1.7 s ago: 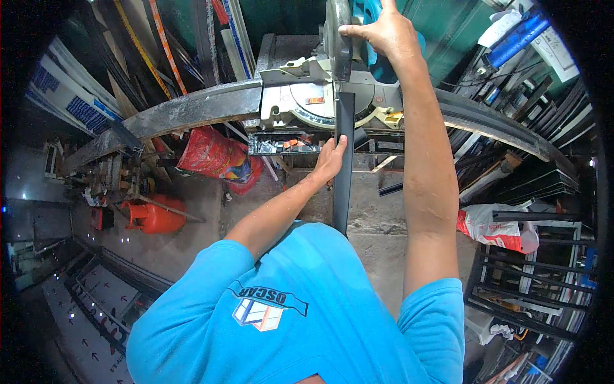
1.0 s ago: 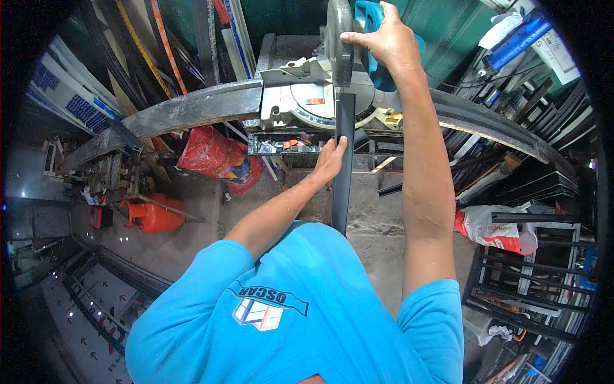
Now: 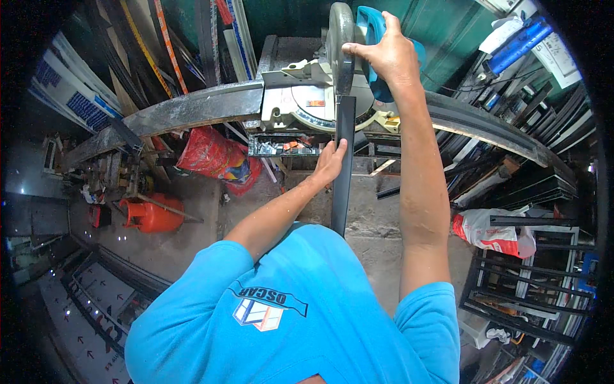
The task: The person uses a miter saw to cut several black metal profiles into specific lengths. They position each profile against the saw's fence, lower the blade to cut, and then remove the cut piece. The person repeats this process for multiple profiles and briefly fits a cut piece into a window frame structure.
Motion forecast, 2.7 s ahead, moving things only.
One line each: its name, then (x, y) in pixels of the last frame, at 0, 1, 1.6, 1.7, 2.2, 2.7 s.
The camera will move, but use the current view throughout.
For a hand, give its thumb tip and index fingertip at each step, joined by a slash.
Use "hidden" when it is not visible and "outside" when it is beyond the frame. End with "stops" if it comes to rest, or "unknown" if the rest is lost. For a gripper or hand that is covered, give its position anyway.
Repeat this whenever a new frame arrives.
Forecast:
black metal profile: (343, 163) (343, 163) (311, 159) (280, 153) (248, 144) (251, 101)
miter saw head with teal handle: (361, 49) (360, 48) (360, 26) (349, 33) (356, 26) (360, 13)
left hand: (344, 139)/(339, 152) (344, 138)/(338, 152) (301, 141)/(304, 150) (270, 139)/(280, 146) (257, 120)/(254, 131) (283, 94)/(268, 91)
right hand: (343, 49)/(387, 16) (342, 46)/(386, 15) (347, 12)/outside (344, 16)/outside outside outside

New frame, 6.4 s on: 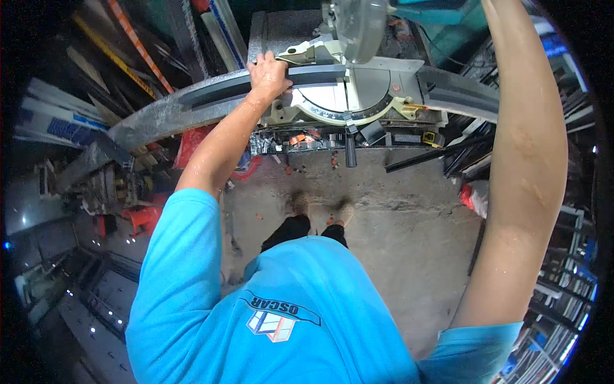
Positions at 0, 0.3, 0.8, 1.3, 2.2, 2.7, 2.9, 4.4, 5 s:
miter saw head with teal handle: (382, 13) (392, 8) (386, 36) (385, 40) (381, 42) (379, 43) (381, 44) outside (384, 6)
left hand: (289, 83)/(285, 68) (289, 83)/(286, 70) (291, 77)/(290, 69) (290, 78)/(289, 69) (292, 81)/(290, 69) (291, 77)/(290, 71) (291, 78)/(290, 71) (218, 72)/(217, 78) (286, 83)/(280, 65)
right hand: outside outside (451, 15)/(430, 43) (451, 22)/(430, 47) (449, 25)/(429, 50) (447, 30)/(427, 54) (447, 30)/(427, 54) outside outside

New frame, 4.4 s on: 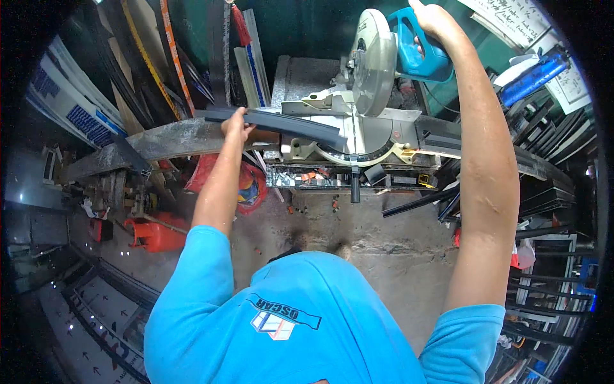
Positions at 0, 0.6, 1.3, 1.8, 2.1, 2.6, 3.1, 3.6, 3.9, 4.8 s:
miter saw head with teal handle: (389, 56) (390, 62) (380, 73) (380, 74) (379, 74) (386, 76) (388, 82) (388, 81) (390, 81) (386, 89)
left hand: (243, 106)/(240, 112) (302, 125)/(299, 108) (305, 126)/(303, 112) (306, 126)/(305, 111) (306, 126)/(304, 111) (305, 126)/(304, 112) (307, 126)/(305, 111) (307, 125)/(305, 111) (309, 125)/(307, 112) (309, 116)/(309, 110)
right hand: outside/(421, 20) outside/(415, 11) outside/(409, 0) outside outside (415, 1)/(409, 22) (421, 8)/(410, 31) (420, 10)/(413, 36) (432, 34)/(421, 65) (439, 69)/(423, 93)

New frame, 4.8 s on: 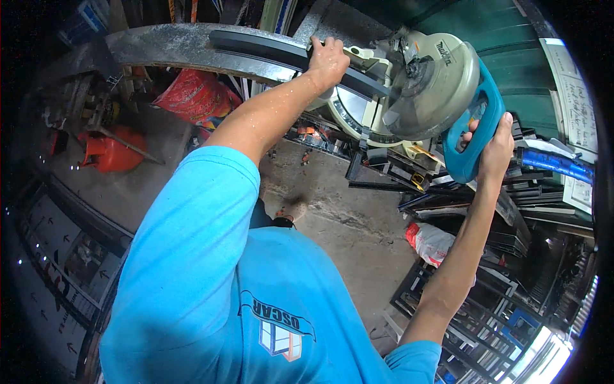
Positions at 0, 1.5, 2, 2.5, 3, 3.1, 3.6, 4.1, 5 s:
black metal profile: (302, 58) (302, 58) (301, 58) (305, 59) (304, 59) (302, 58) (296, 62) (311, 80) (294, 206)
miter saw head with teal handle: (446, 91) (445, 95) (442, 96) (444, 98) (444, 100) (443, 98) (474, 75) (471, 62) (471, 62)
left hand: (333, 67)/(336, 61) (333, 65)/(335, 61) (333, 67)/(335, 63) (331, 70)/(334, 61) (333, 66)/(334, 61) (331, 69)/(333, 61) (319, 80)/(323, 64) (305, 95)/(320, 77) (296, 205)/(301, 189)
right hand: (508, 114)/(479, 119) (503, 120)/(475, 123) (501, 120)/(473, 124) (500, 121)/(472, 124) (499, 120)/(473, 119) (499, 119)/(473, 119) (533, 57)/(517, 73) (522, 70)/(514, 59) (369, 192)/(369, 189)

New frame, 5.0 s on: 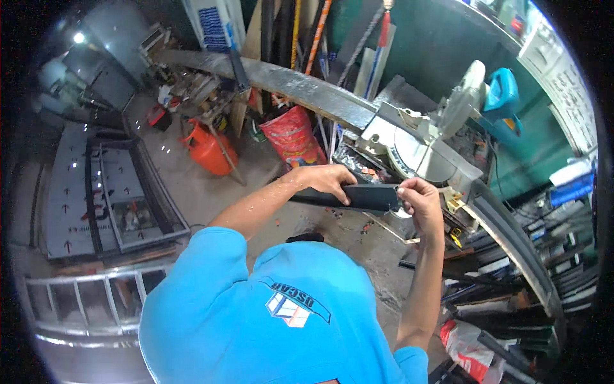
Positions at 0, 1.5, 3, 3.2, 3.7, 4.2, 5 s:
black metal profile: (343, 195) (275, 76) stops
black metal profile: (238, 67) (241, 56) (363, 127) (362, 120) (373, 137) (376, 131) (392, 155)
left hand: (345, 204)/(353, 196) (262, 78)/(251, 71) (353, 134)/(351, 133) (354, 123)/(352, 135) (373, 144)/(367, 157) (376, 134)/(376, 143) (398, 159)/(400, 160)
right hand: (400, 189)/(400, 188) (344, 187)/(352, 196) (384, 257)/(385, 258) (383, 227)/(386, 227) (374, 164)/(381, 163) (358, 183)/(385, 166) (399, 194)/(414, 172)

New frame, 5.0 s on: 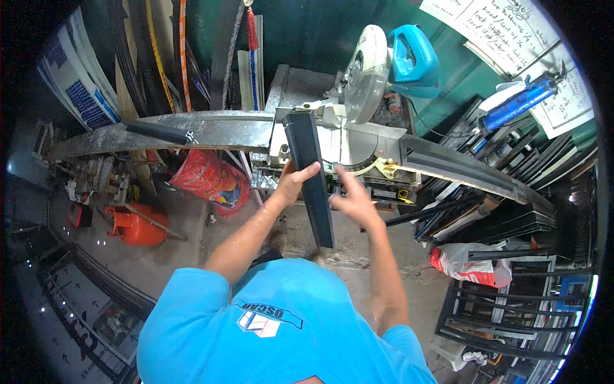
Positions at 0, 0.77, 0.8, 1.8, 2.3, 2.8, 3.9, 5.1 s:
black metal profile: (312, 178) (337, 194) (338, 194) (342, 202) stops
miter saw head with teal handle: (384, 67) (385, 62) (384, 63) (389, 57) (382, 59) (381, 78) (378, 96) (379, 102)
left hand: (317, 166)/(318, 162) (342, 169)/(337, 173) (344, 170)/(340, 174) (352, 182)/(350, 185) (352, 182)/(347, 187) (349, 182)/(343, 189) stops
right hand: (334, 198)/(338, 168) (376, 77)/(390, 49) (373, 78)/(391, 51) (384, 44)/(402, 30) (378, 39)/(387, 40) (378, 61)/(406, 43) (375, 91)/(412, 65) (374, 97)/(407, 67)

